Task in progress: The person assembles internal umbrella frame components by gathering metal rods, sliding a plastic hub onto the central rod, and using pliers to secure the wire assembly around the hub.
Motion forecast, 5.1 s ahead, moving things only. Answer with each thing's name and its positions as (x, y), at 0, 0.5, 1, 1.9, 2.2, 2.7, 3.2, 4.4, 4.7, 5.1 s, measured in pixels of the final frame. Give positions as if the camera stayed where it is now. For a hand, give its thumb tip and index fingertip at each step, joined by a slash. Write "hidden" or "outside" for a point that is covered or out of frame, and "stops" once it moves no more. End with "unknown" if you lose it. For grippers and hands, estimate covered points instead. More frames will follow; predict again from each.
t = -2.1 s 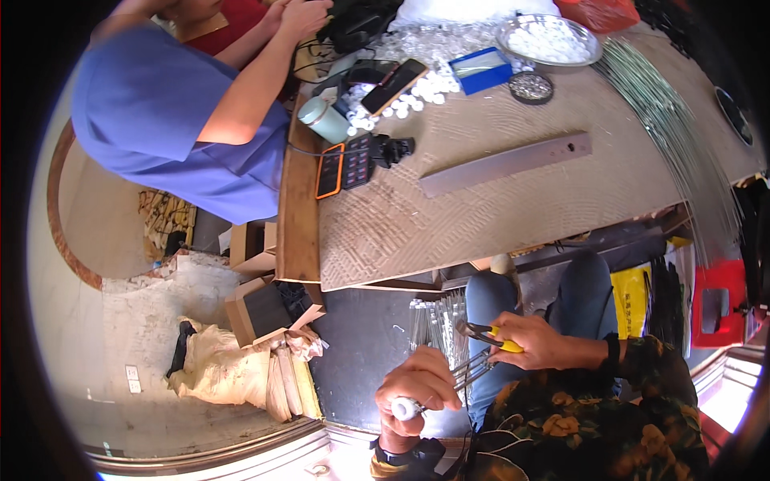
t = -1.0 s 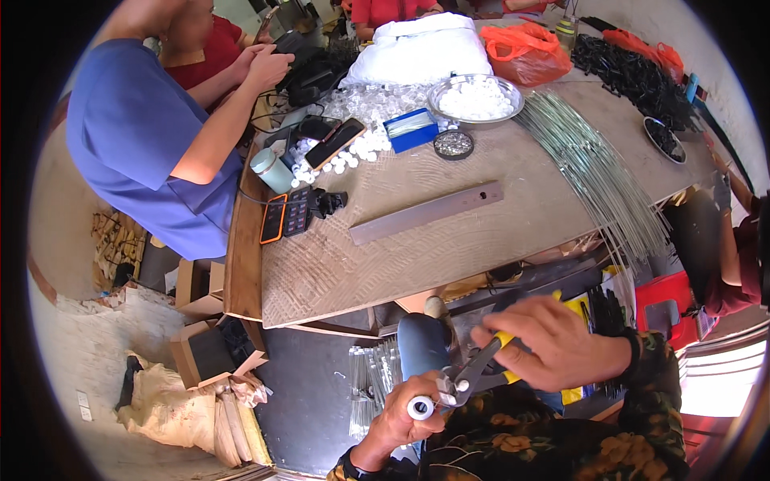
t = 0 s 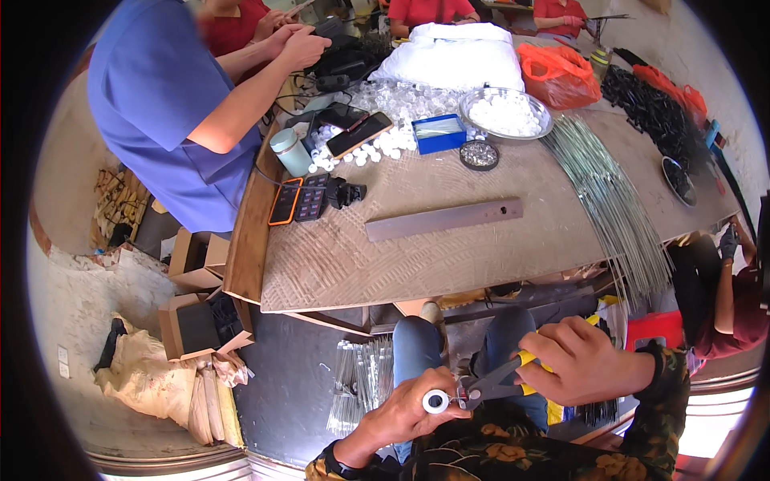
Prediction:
yellow-handled pliers: (511, 376) (492, 398) (498, 402) (486, 373) (474, 377) (462, 403) (453, 389) (415, 349) (415, 363) (453, 374)
umbrella rib bundle with white hub: (443, 400) (427, 407) (427, 406) (426, 393) (421, 383) (417, 371) (403, 360) (371, 383) (374, 390) (383, 403)
left hand: (468, 415)/(451, 390) (450, 430)/(454, 385) (451, 436)/(462, 387) (461, 416)/(447, 371) (401, 403)/(440, 364) (385, 367)/(445, 368) (359, 363)/(425, 351) (354, 377)/(340, 376) (359, 380)/(352, 380) (397, 395)/(388, 384)
right hand: (523, 382)/(542, 361) (527, 414)/(496, 368) (539, 418)/(506, 369) (523, 365)/(514, 342) (498, 377)/(486, 362) (509, 427)/(470, 437) (474, 413)/(476, 419) (417, 376)/(415, 360) (420, 385)/(418, 375) (477, 370)/(467, 353)

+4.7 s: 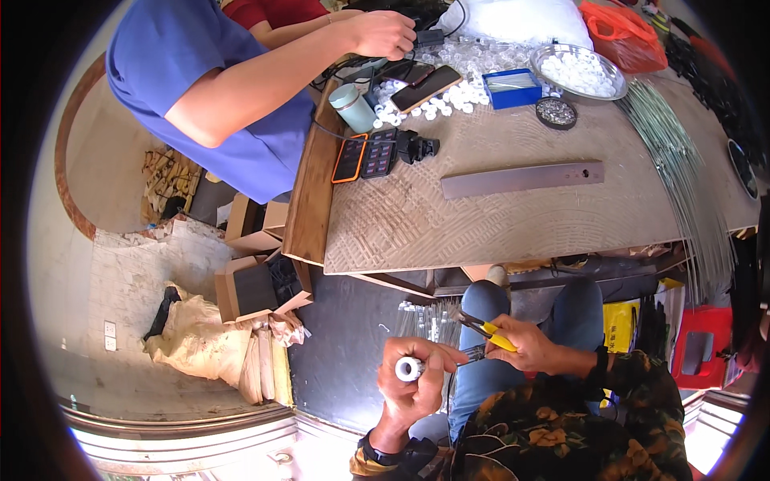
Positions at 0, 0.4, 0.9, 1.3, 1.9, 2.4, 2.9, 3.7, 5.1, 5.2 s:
yellow-handled pliers: (487, 333) (532, 351) (544, 358) (536, 357) (526, 353) (547, 368) (583, 357) (566, 362) (599, 204) (599, 204)
umbrella rib bundle with white hub: (444, 362) (457, 379) (483, 375) (479, 372) (467, 368) (476, 372) (496, 368) (502, 359) (529, 367) (530, 366)
left hand: (434, 353)/(426, 353) (472, 370)/(465, 359) (501, 375)/(501, 353) (497, 369)/(500, 346) (492, 365)/(494, 341) (489, 392)/(504, 343) (481, 392)/(516, 354) (494, 375)/(518, 344) (382, 305)/(400, 306) (395, 305)/(415, 305)
right hand: (489, 357)/(489, 346) (557, 350)/(550, 330) (571, 354)/(580, 329) (558, 359)/(549, 331) (547, 351)/(539, 328) (585, 393)/(553, 376) (628, 374)/(612, 348) (613, 383)/(598, 357) (538, 401)/(534, 381) (536, 402)/(534, 382)

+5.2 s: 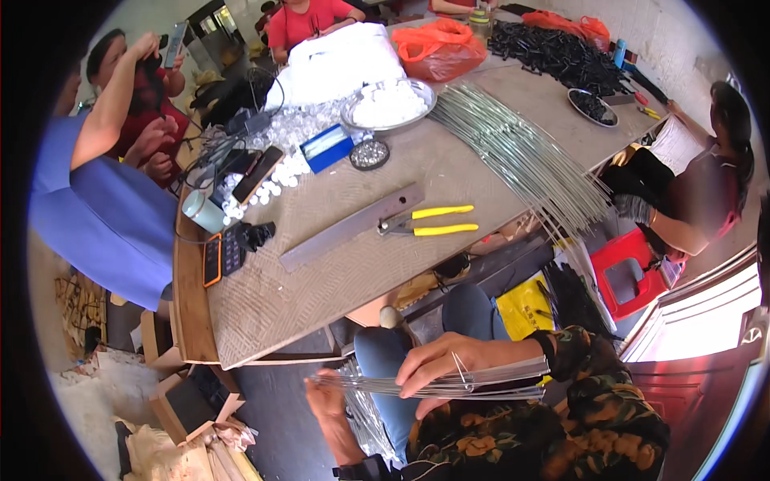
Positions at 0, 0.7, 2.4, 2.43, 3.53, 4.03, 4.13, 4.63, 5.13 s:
umbrella rib bundle with white hub: (433, 384) (387, 363) (404, 332) (402, 332) (422, 350) (410, 361) (412, 363) (424, 366) (403, 340)
left hand: (302, 375)/(319, 369) (387, 374)/(387, 369) (386, 333)/(388, 331) (387, 334)/(389, 331) (430, 365)/(427, 350) (384, 364)/(403, 371) (388, 370)/(406, 374) (407, 380)/(417, 382) (402, 349)/(396, 326)
right hand: (430, 415)/(409, 400) (401, 383)/(404, 353) (398, 325)/(403, 327) (398, 327)/(404, 328) (434, 362)/(430, 343) (422, 353)/(413, 353) (423, 358)/(412, 356) (431, 366)/(426, 358) (406, 342)/(407, 325)

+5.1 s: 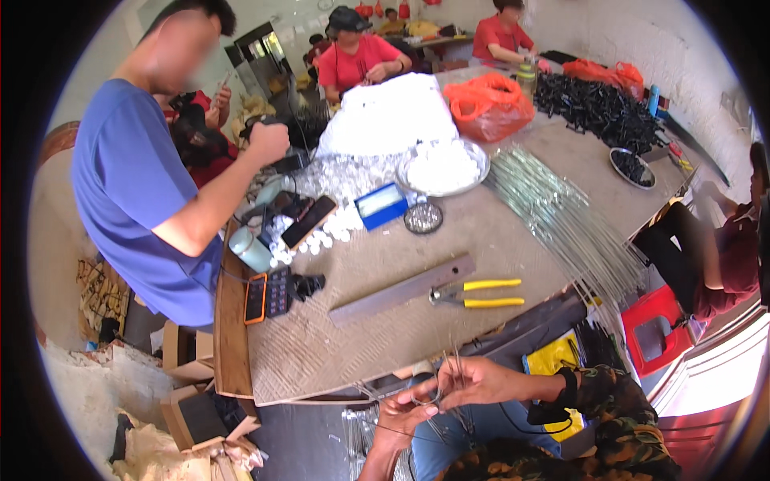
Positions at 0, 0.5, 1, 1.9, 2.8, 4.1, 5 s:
umbrella rib bundle with white hub: (439, 402) (401, 405) (411, 409) (406, 389) (452, 418) (487, 394) (479, 399)
clear plastic hub: hidden hidden hidden hidden (448, 400) (485, 372) (476, 384)
left hand: (437, 409)/(432, 387) (392, 410)/(385, 401) (394, 421)/(385, 412) (388, 406)/(383, 400) (466, 415)/(468, 401) (492, 391)/(492, 378) (474, 408)/(472, 392)
right hand: (442, 404)/(444, 389) (395, 272)/(401, 257) (352, 233)/(356, 230) (360, 190)/(363, 185) (450, 395)/(439, 384) (499, 382)/(480, 349) (479, 388)/(470, 367)

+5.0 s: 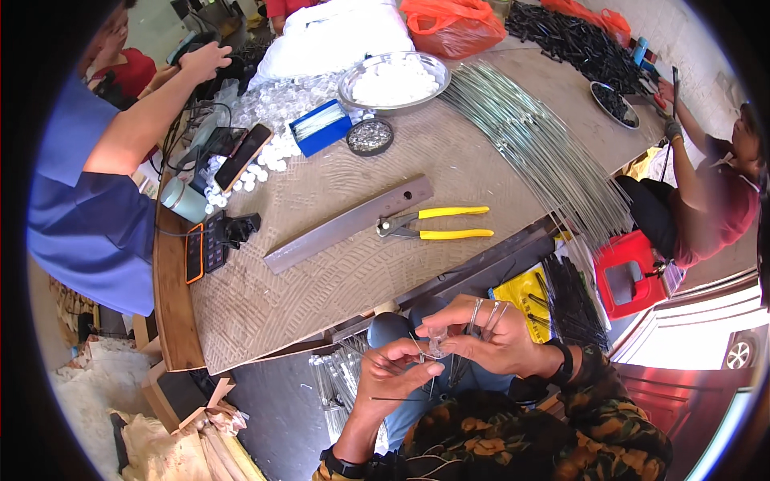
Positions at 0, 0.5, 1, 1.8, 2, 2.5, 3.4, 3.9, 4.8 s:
umbrella rib bundle with white hub: (443, 361) (437, 360) (427, 358) (399, 385) (396, 389) (395, 394) (391, 409) (440, 404) (480, 399)
clear plastic hub: (437, 344) (433, 343) (416, 343) (388, 375) (384, 380) (388, 386) (386, 402) (444, 399) (487, 396)
left hand: (437, 370)/(434, 349) (434, 366)/(424, 336) (420, 368)/(408, 341) (392, 392)/(379, 367) (387, 398)/(378, 372) (392, 404)/(383, 380) (388, 420)/(385, 398) (441, 420)/(439, 393) (465, 410)/(459, 398)
right hand: (442, 348)/(428, 323) (437, 348)/(423, 324) (435, 364)/(417, 315) (410, 397)/(411, 384) (407, 397)/(409, 378) (416, 403)/(418, 391) (412, 424)/(415, 399) (456, 418)/(439, 395) (493, 402)/(473, 382)

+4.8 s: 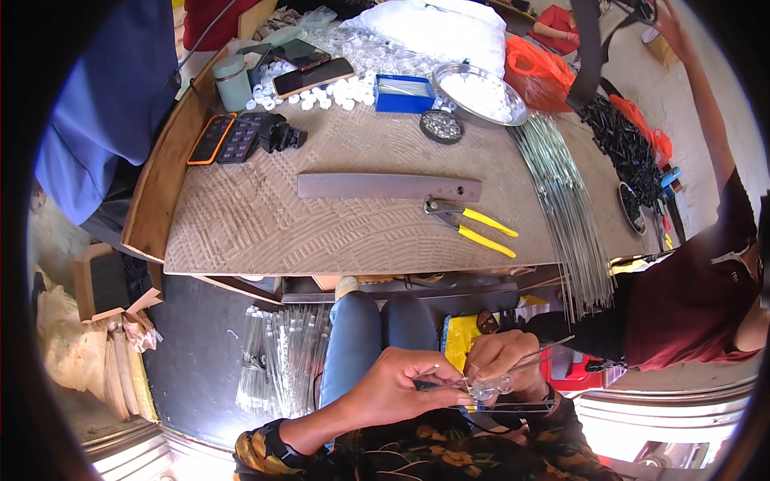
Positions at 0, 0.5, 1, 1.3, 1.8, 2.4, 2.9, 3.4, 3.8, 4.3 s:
umbrella rib bundle with white hub: (479, 392) (500, 392) (456, 367) (448, 362) (445, 341) (456, 347) stops
clear plastic hub: (487, 390) (511, 385) (459, 362) (450, 353) (453, 322) (465, 328) (462, 331) (460, 333) (456, 326) (466, 329)
left hand: (458, 400)/(457, 386) (473, 400)/(473, 387) (446, 385)/(441, 371) (440, 375)/(437, 369) (444, 347)/(439, 342) (448, 361)/(448, 352) (448, 366)/(450, 356) (442, 356)/(437, 352) (443, 350)/(440, 342) (446, 353)/(444, 344)
right hand: (488, 399)/(481, 372) (513, 385)/(499, 378) (464, 381)/(455, 351) (467, 372)/(453, 348) (453, 338)/(451, 315) (464, 344)/(465, 318) (461, 345)/(461, 321) (464, 342)/(459, 326) (456, 335)/(454, 321) (467, 335)/(462, 323)

